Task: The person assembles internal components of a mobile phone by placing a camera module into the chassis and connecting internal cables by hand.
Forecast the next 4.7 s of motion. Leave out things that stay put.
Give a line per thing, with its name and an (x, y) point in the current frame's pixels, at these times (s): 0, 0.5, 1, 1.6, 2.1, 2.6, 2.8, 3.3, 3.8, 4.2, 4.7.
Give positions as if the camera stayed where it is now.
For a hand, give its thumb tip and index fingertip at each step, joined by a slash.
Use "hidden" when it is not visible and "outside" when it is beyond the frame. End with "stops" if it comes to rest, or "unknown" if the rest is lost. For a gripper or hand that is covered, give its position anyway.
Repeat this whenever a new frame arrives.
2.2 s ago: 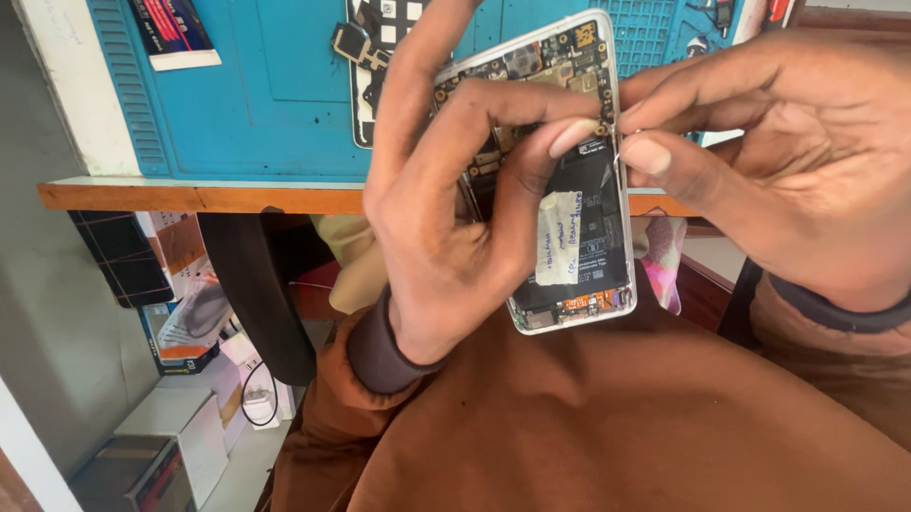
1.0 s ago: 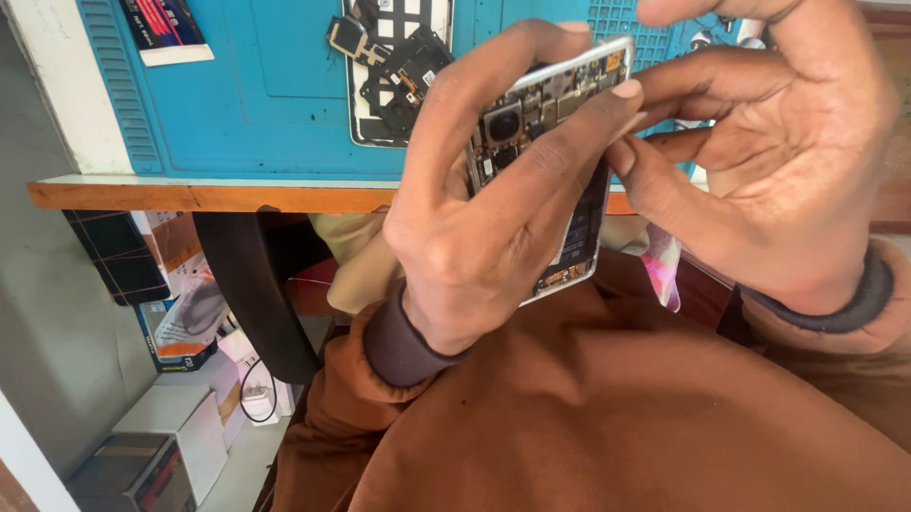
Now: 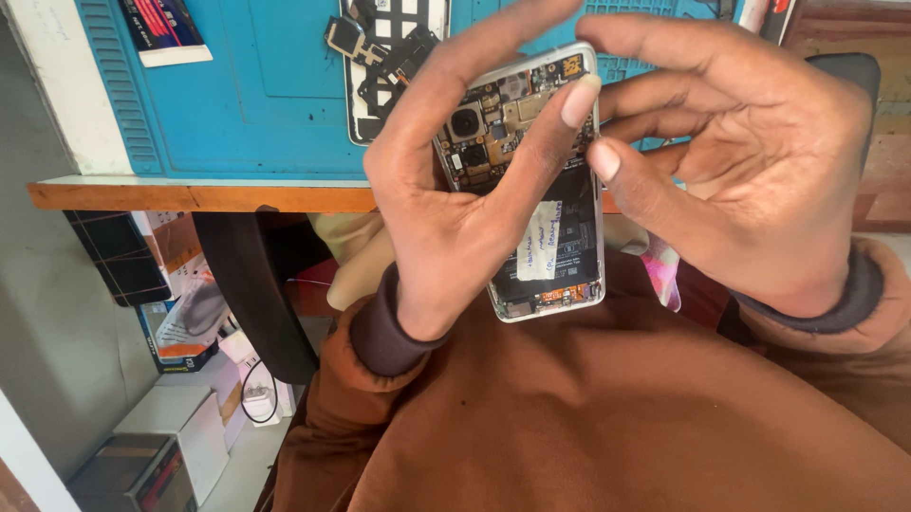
opened smartphone with exposed circuit board and battery: (531, 182) (535, 187) (541, 197) (536, 197) (541, 200) (529, 195) (525, 182) (531, 183) (523, 182) (521, 176) (523, 169)
left hand: (585, 98)/(545, 47) (585, 100)/(565, 53) (570, 124)/(578, 72) (564, 129)/(580, 72) (569, 120)/(577, 66) (534, 119)/(573, 73) (530, 152)/(588, 91) (543, 118)/(578, 69) (520, 101)/(545, 51) (517, 96)/(532, 42) (537, 124)/(511, 31)
right hand: (601, 148)/(612, 22) (600, 143)/(604, 50) (593, 133)/(599, 78) (605, 146)/(598, 71) (617, 138)/(605, 50) (605, 142)/(613, 114) (594, 139)/(625, 121) (595, 120)/(616, 100) (575, 117)/(594, 88) (584, 110)/(603, 94) (597, 125)/(570, 52)

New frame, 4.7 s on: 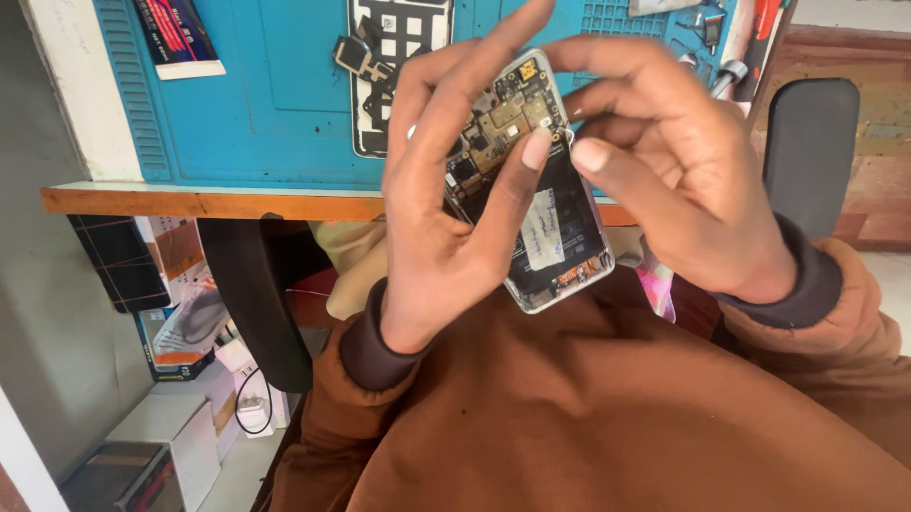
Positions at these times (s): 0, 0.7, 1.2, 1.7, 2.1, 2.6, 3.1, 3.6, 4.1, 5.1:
opened smartphone with exposed circuit board and battery: (524, 182) (560, 158) (462, 124) (423, 116) (414, 109) (401, 118) (452, 123) (574, 157) (589, 162) (522, 165)
left hand: (536, 140)/(514, 56) (567, 172)/(482, 22) (438, 101)/outside (447, 97)/(289, 18) (450, 94)/(310, 29) (449, 106)/(255, 34) (508, 116)/(322, 30) (599, 182)/(535, 65) (596, 180)/(555, 100) (551, 140)/(451, 39)
right hand: (593, 142)/(566, 75) (610, 133)/(581, 105) (624, 178)/(545, 98) (592, 197)/(526, 126) (598, 200)/(524, 137) (591, 191)/(541, 138) (595, 188)/(548, 105) (672, 142)/(633, 58) (647, 141)/(618, 93) (610, 117)/(621, 72)

